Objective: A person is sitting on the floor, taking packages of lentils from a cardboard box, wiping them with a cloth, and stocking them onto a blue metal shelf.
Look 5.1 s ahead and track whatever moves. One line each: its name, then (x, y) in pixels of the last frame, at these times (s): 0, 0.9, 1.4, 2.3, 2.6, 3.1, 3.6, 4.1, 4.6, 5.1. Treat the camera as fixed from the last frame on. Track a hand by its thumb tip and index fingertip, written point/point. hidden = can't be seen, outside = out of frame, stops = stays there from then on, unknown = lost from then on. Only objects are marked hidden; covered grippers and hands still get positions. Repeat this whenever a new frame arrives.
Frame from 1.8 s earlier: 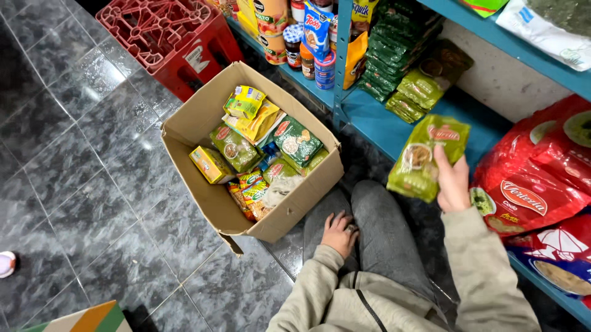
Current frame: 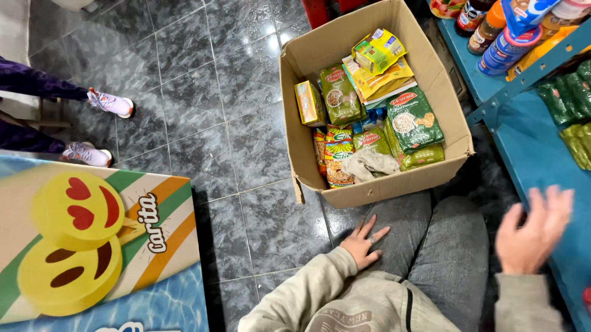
dark green popcorn corn packet: (413, 120) (413, 120) (413, 120) (419, 121) (381, 117) (311, 180) (326, 187) (311, 190) (328, 173) (336, 190)
off-white cleaning cloth: (368, 164) (368, 164) (368, 164) (368, 164) (368, 164) (367, 160) (366, 155) (365, 150) (350, 202) (362, 197)
olive green lentil packet: (340, 95) (339, 91) (351, 124) (345, 131) stops
left hand: (380, 255)/(388, 231) (356, 100)/(338, 109) (359, 129)/(349, 124) (415, 114)/(400, 121) (395, 107)/(378, 96) (302, 175)/(291, 158) (301, 178)/(311, 163) (288, 176)/(304, 168) (308, 176)/(324, 173) (320, 182)/(339, 175)
right hand: (525, 203)/(539, 189) (446, 244)/(463, 225) (446, 244)/(465, 228) (448, 249)/(467, 233) (452, 236)/(461, 223) (357, 185)/(361, 172) (346, 180)/(346, 178) (361, 147)/(360, 137) (334, 233)/(334, 222) (351, 224)/(348, 214)

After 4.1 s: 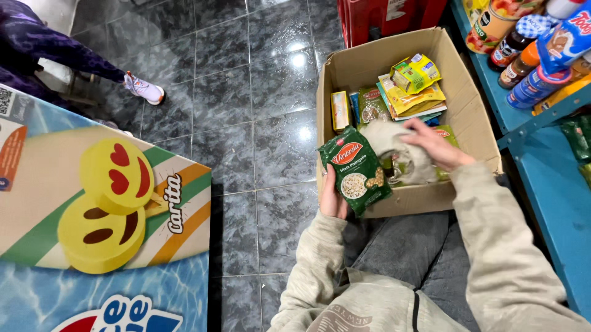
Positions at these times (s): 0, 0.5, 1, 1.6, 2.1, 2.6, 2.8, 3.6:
dark green popcorn corn packet: (355, 171) (366, 160) (378, 169) (370, 175) (341, 188) (385, 203) (392, 211) (408, 241)
off-white cleaning cloth: (399, 149) (384, 191) (394, 187) (387, 196) (381, 150) (378, 160) stops
left hand: (329, 159)/(343, 156) (344, 165)/(358, 165) (361, 166)/(378, 164) (346, 168)/(366, 159) (335, 180)/(327, 167) (375, 202)/(370, 184) (383, 203)/(380, 193) (403, 240)/(403, 234)
right hand: (396, 145)/(396, 137) (367, 218)/(369, 206) (383, 212)/(382, 201) (373, 214)/(376, 201) (365, 149)/(371, 138) (388, 196)/(389, 180) (397, 208)/(402, 188) (426, 240)/(415, 234)

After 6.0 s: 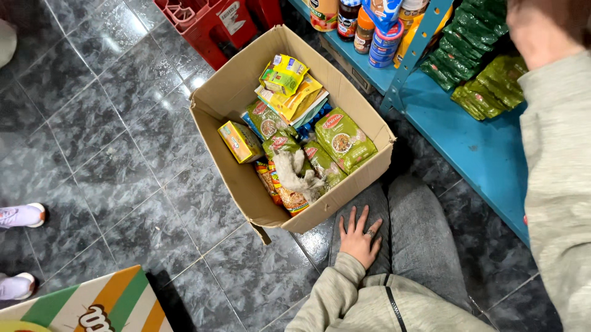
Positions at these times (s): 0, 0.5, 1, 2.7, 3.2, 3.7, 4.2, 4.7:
off-white cleaning cloth: (295, 173) (295, 173) (295, 173) (295, 173) (295, 173) (295, 173) (295, 175) (369, 207)
olive green lentil packet: (282, 148) (282, 148) (282, 148) (282, 148) (282, 148) (282, 148) (282, 148) (285, 164)
left hand: (381, 240)/(382, 221) (379, 242)/(380, 224) (381, 249)/(382, 228) (377, 266)/(384, 253) (377, 265)/(384, 253) (369, 255)/(373, 248) (296, 175)/(293, 171) (286, 160)/(281, 168)

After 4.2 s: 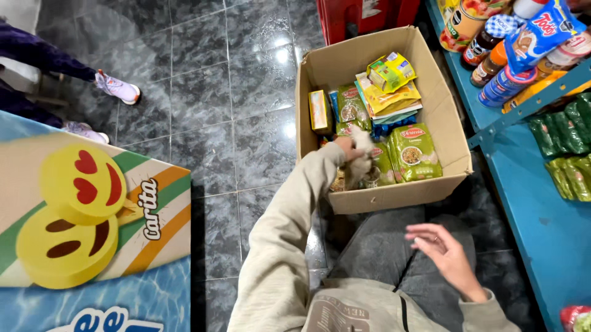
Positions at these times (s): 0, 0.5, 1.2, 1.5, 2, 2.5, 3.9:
off-white cleaning cloth: (360, 157) (422, 211) (398, 258) (412, 252) (424, 249) (397, 195) (358, 175)
olive green lentil packet: (351, 130) (355, 143) (357, 128) (361, 117) (385, 194) (404, 219) (362, 237)
left hand: (362, 156)/(359, 152) (361, 139)/(351, 144) (363, 135)/(360, 136) (363, 128)/(354, 116) (376, 201)/(376, 179) (386, 212)/(394, 194) (360, 246)/(350, 217)
right hand: (419, 242)/(414, 231) (438, 197)/(449, 179) (412, 255)/(395, 256) (417, 275)/(422, 240) (415, 250)/(427, 232) (388, 218)/(387, 201) (380, 170)/(357, 162)

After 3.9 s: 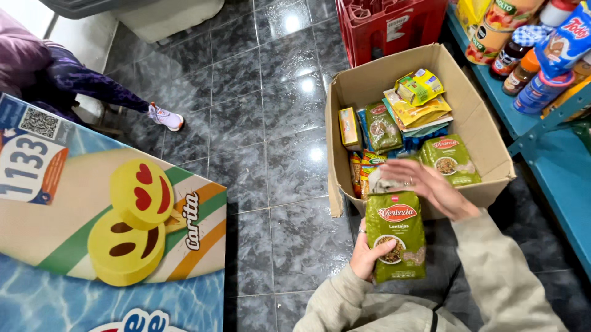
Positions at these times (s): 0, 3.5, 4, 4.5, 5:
left hand: (394, 242)/(382, 216) (443, 272)/(443, 273) (442, 274)/(447, 274) (433, 277)/(439, 273) (395, 288)/(410, 270)

